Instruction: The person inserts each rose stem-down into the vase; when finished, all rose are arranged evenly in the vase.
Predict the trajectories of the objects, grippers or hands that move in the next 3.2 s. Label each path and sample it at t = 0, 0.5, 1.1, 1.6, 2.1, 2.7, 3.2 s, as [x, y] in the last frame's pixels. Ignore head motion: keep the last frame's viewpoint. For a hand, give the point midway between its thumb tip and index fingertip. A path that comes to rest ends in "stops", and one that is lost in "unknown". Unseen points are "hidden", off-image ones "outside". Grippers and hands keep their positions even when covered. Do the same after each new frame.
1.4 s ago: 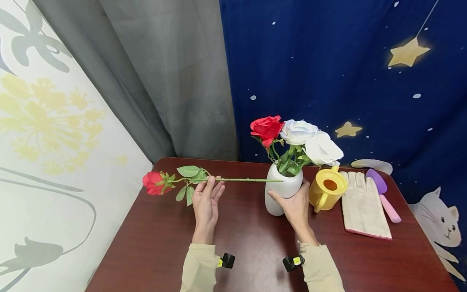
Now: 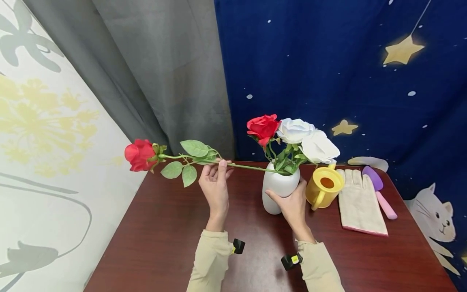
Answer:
long-stemmed red rose: [201, 160] [220, 154] [233, 154] [250, 153] [251, 153] [263, 139] [272, 161]
left hand: [219, 160] [239, 159] [255, 160] [271, 165] [270, 164] [277, 168] [271, 165]

